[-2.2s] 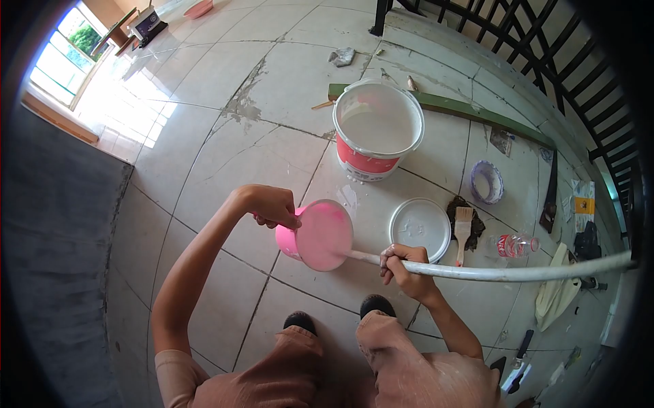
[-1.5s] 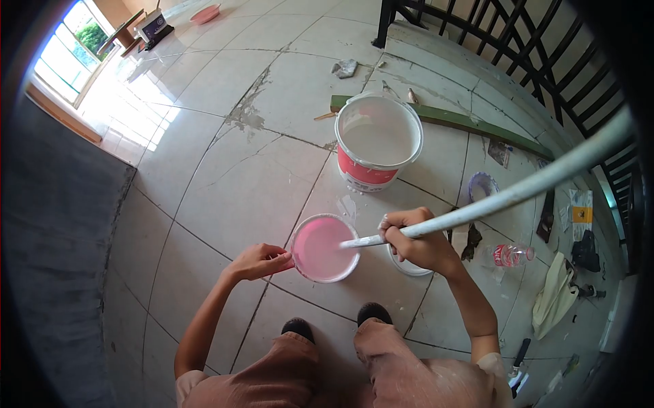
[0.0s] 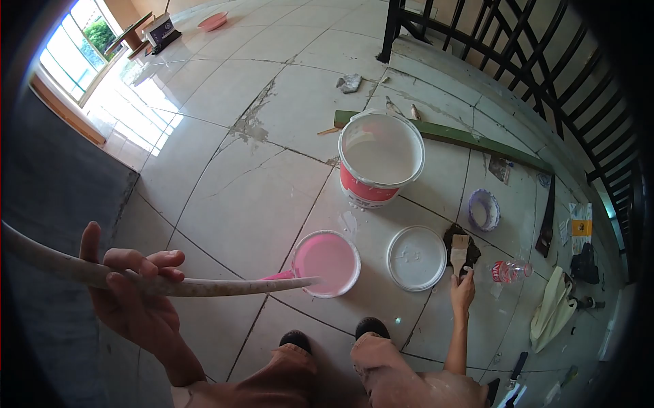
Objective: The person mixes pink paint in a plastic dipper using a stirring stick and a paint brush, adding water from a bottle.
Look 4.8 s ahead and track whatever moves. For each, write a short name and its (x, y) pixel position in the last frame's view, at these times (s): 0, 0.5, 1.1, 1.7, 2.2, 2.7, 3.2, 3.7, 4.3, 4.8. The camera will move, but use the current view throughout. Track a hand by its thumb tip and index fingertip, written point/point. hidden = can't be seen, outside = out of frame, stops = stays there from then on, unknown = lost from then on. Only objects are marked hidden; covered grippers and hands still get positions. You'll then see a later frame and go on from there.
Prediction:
long white stirring stick: (169, 287) (174, 261) (172, 259) (160, 271) (158, 274) (163, 269) (155, 262) (146, 265) (300, 16) (321, 51)
wooden paint brush: (459, 256) (468, 254) (339, 288) (352, 273) (364, 277) (367, 271) (335, 276) (351, 274) (350, 286) (350, 286)
left hand: (103, 279)/(91, 217) (85, 245)/(89, 195) (65, 240)/(96, 233) (25, 247)/(41, 246) (29, 252)/(35, 222) (35, 243)/(45, 204) (25, 239)/(41, 233) unknown
right hand: (453, 277)/(465, 269) (463, 273)/(465, 271) (360, 296)/(359, 286) (369, 280)/(372, 273) (377, 292)/(383, 285) (381, 287)/(385, 277) (355, 286)/(349, 272) (371, 285)/(370, 270) (364, 302)/(371, 288) (364, 302)/(371, 288)

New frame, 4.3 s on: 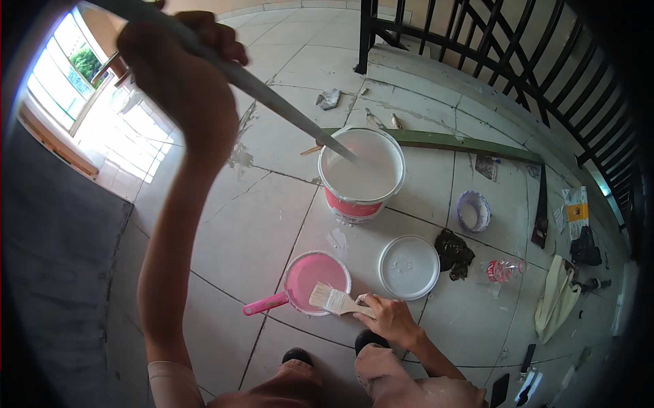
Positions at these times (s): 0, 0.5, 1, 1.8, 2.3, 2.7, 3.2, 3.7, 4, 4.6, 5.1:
long white stirring stick: (235, 73) (288, 78) (390, 61) (404, 77) stops
wooden paint brush: (340, 303) (340, 303) (336, 304) (337, 302) (320, 311) (321, 313) (323, 315) (324, 316) (323, 315) (315, 309) (333, 294)
round white bucket lid: (409, 267) (409, 267) (409, 267) (409, 267) (409, 267) (402, 273) (382, 295) (384, 298) (417, 233) (355, 170) (355, 170)
left hand: (148, 21)/(174, 14) (268, 49)/(277, 56) (401, 71)/(392, 56) (312, 291)/(307, 313) (335, 324)/(345, 328) (335, 329)/(344, 333) (336, 332)/(345, 335) (337, 333)/(346, 335) (336, 333)/(346, 335) (327, 321)/(340, 327) (300, 317)/(291, 304)
right hand: (357, 316)/(362, 302) (357, 317)/(362, 303) (354, 317)/(358, 303) (351, 321)/(361, 306) (411, 276)/(407, 280) (427, 245)/(429, 247) (407, 272)/(411, 270) (409, 275)/(406, 283) (446, 243)/(448, 237) (355, 315)/(343, 306) (352, 322)/(367, 320)

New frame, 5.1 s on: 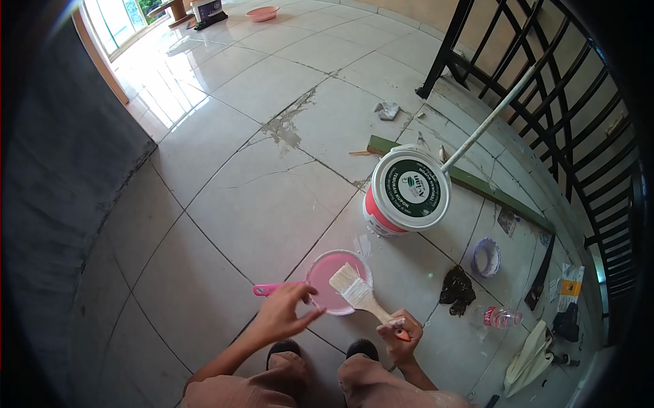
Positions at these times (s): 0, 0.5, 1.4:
wooden paint brush: (362, 297) (365, 302) (377, 301)
left hand: (325, 312)/(314, 297) (320, 307)/(308, 315) (323, 323)/(315, 327)
right hand: (374, 328)/(386, 330) (413, 313)/(403, 320) (386, 305)/(389, 297)

